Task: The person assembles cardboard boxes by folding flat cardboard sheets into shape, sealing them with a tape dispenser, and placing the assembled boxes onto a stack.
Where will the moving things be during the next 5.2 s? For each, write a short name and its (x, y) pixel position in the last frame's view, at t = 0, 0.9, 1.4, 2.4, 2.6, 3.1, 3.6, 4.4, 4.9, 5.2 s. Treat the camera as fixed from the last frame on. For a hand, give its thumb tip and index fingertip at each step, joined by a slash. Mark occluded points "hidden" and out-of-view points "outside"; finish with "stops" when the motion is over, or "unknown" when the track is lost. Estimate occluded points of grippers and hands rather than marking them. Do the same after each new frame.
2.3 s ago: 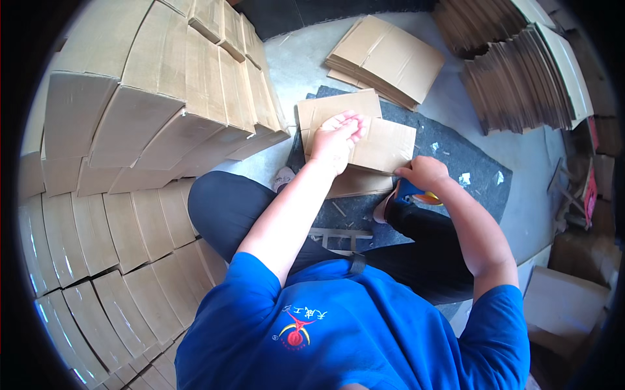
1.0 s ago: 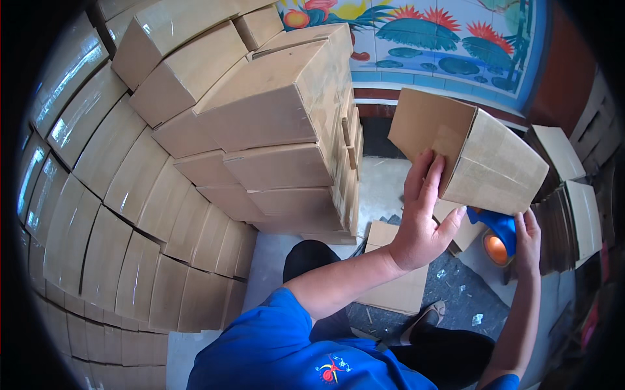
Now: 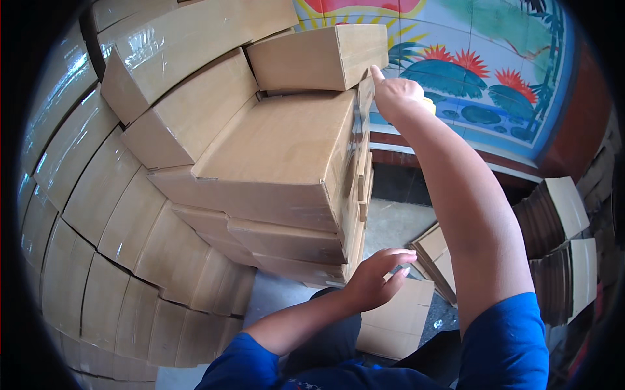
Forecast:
brown cardboard box: (320, 58) hidden hidden hidden hidden hidden (346, 53) stops
brown cardboard box: (395, 318) (385, 311) (391, 312) (422, 324) (421, 326) (422, 325) (419, 324) (413, 316) (411, 316) (417, 320)
blue and orange tape dispenser: (428, 105) (459, 342) (472, 342) (429, 351) (428, 353) (441, 346) (453, 340) (445, 339) (446, 339) (449, 340)
left hand: (402, 271)/(413, 257) (359, 328)/(353, 324) (363, 320)/(352, 319) (419, 338)/(414, 325) (428, 311)/(424, 311) (408, 312)/(409, 296) (397, 365)/(406, 346) (418, 311)/(425, 302) (422, 312)/(427, 298) (423, 293)/(422, 276)
right hand: (387, 96)/(374, 65) (471, 341)/(474, 331) (481, 343)/(486, 332) (420, 329)/(429, 337) (419, 329)/(427, 338) (444, 325)/(443, 326) (441, 317)/(440, 321) (436, 309)/(435, 316) (437, 310)/(436, 316) (441, 311)/(440, 316)

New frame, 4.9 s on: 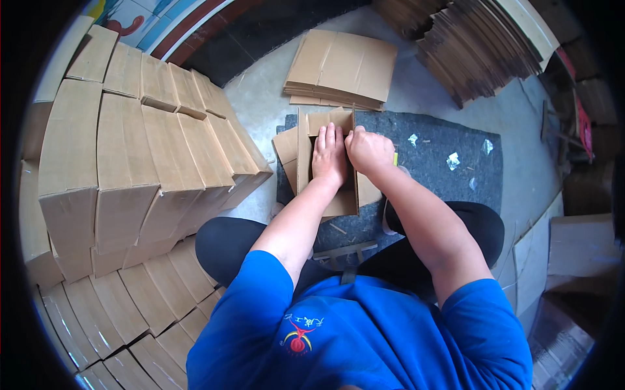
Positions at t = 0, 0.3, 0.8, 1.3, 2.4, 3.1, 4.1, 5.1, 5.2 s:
blue and orange tape dispenser: (394, 159) (400, 158) (391, 158) (392, 216) (393, 211) (364, 129) (359, 121) (358, 127) (358, 128)
left hand: (344, 147)/(337, 128) (314, 128)/(301, 112) (349, 174)/(325, 141) (337, 152)/(329, 132) (319, 144)/(314, 132) (322, 173)/(322, 158) (291, 99)/(327, 111) (285, 147)/(289, 148) (290, 148)/(293, 149)
right hand: (351, 133)/(360, 141) (358, 132)/(366, 137) (337, 145)/(344, 124) (341, 214)/(347, 181) (353, 223)/(340, 184) (365, 142)/(371, 124) (380, 109)/(380, 104) (366, 112)/(370, 112) (366, 113)/(370, 113)

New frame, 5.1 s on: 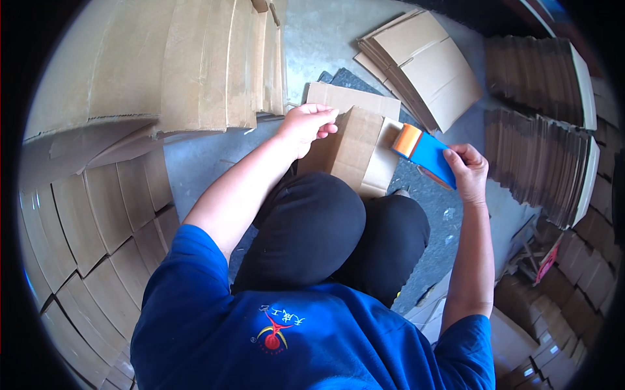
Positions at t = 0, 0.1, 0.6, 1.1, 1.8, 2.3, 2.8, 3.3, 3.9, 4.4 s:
brown cardboard box: (356, 151) (356, 151) (362, 153) (363, 156) (362, 162) (371, 182) (352, 351) (352, 351) (366, 222) (379, 251)
blue and orange tape dispenser: (426, 154) (424, 154) (424, 156) (455, 169) (466, 174) (475, 178) (469, 254) (405, 232) (391, 217) (392, 216)
left hand: (335, 111)/(334, 113) (337, 114)/(338, 115) (374, 108)/(374, 95) (389, 121)/(380, 120) (346, 98)/(350, 111) (385, 126)/(379, 124) (442, 205)/(458, 244) (319, 178)/(320, 178) (321, 167)/(324, 166) (357, 219)/(367, 178)
right hand: (445, 151)/(447, 151) (444, 151)/(445, 151) (443, 153)/(444, 155) (465, 166)/(469, 166) (402, 157)/(402, 149) (498, 189)/(498, 181) (495, 274)/(499, 254) (417, 234)/(422, 222) (402, 219)/(407, 208) (402, 218)/(406, 207)

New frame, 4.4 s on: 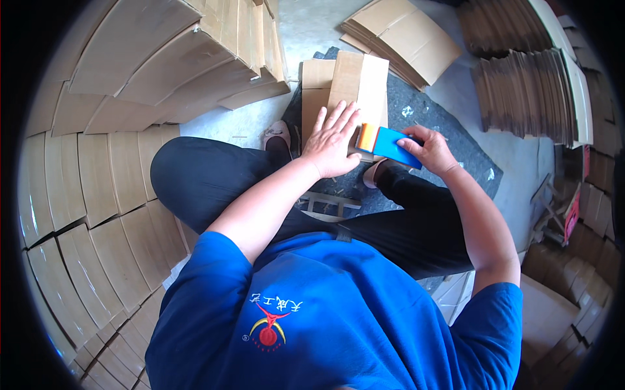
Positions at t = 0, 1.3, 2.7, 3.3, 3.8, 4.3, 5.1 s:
blue and orange tape dispenser: (391, 145) (402, 176) (395, 113) (387, 117) (370, 100) (384, 104) (384, 104)
left hand: (359, 154)/(358, 111) (366, 100)/(368, 82) (339, 69)/(369, 91) (324, 88)/(326, 91) (310, 80)/(310, 84) (314, 85)/(316, 89) (325, 92)/(329, 94)
right hand: (399, 143)/(403, 136) (377, 180)/(378, 178) (421, 115)/(418, 103) (398, 112)/(404, 107) (375, 92)/(385, 89) (335, 111)/(331, 102) (335, 128)/(326, 106)

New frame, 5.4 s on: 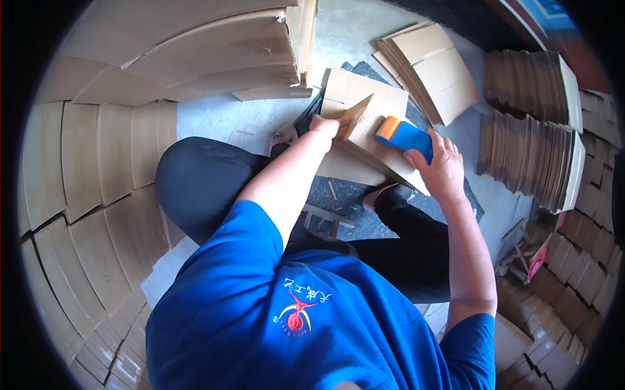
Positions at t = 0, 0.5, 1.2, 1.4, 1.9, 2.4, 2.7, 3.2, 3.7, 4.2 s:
brown cardboard box: (381, 143) (391, 153) (400, 151) (411, 154) (409, 153) (411, 153) (410, 154) (410, 153) (415, 150) (406, 147)
blue and orange tape dispenser: (406, 139) (400, 141) (444, 184) (441, 182) (443, 182) (456, 202) (433, 182) (425, 193) (432, 190) (420, 207)
left hand: (341, 117)/(325, 116) (363, 109)/(349, 100) (357, 109)/(343, 94) (387, 133)/(387, 106) (425, 193)/(425, 151) (421, 186)/(429, 156) (416, 194)/(431, 161) (407, 189)/(430, 160) (409, 188)/(431, 155) (404, 183)/(425, 151)
right hand: (412, 151)/(431, 130) (405, 147)/(418, 138) (450, 191)/(457, 182) (449, 189)/(456, 179) (450, 187)/(457, 180) (462, 208)/(467, 202) (440, 184)/(445, 184) (414, 182)/(419, 168) (418, 177)/(422, 164) (419, 181)/(424, 185)

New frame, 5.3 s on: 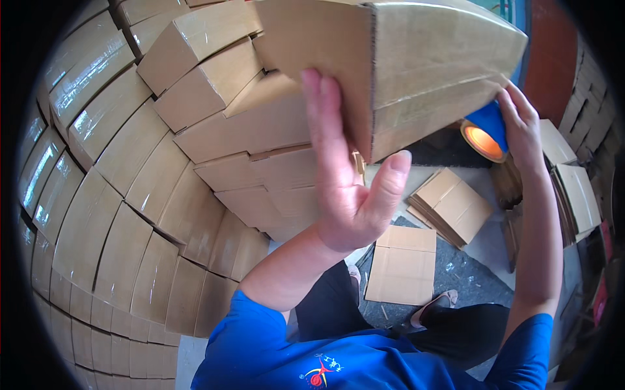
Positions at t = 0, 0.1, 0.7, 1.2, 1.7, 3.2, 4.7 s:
brown cardboard box: (386, 73) (328, 58) (279, 73) (271, 79) hidden hidden hidden
brown cardboard box: (402, 265) (402, 265) (402, 265) (402, 265) (396, 271) (420, 266) (412, 255)
blue and orange tape dispenser: (485, 132) (447, 92) (355, 99) (438, 168) (482, 250) (438, 288) (454, 275)
left hand: (405, 158)/(330, 80) (365, 148)/(279, 81) (328, 130)/(308, 84) (374, 166)/(375, 143) (369, 287)/(369, 288) (426, 257)/(420, 251) (424, 241)/(431, 230)
right hand: (501, 91)/(492, 78) (448, 50)/(443, 42) (353, 73)/(339, 58) (442, 147)/(441, 136) (499, 240)/(499, 236) (422, 270)/(436, 279) (437, 249)/(438, 256)

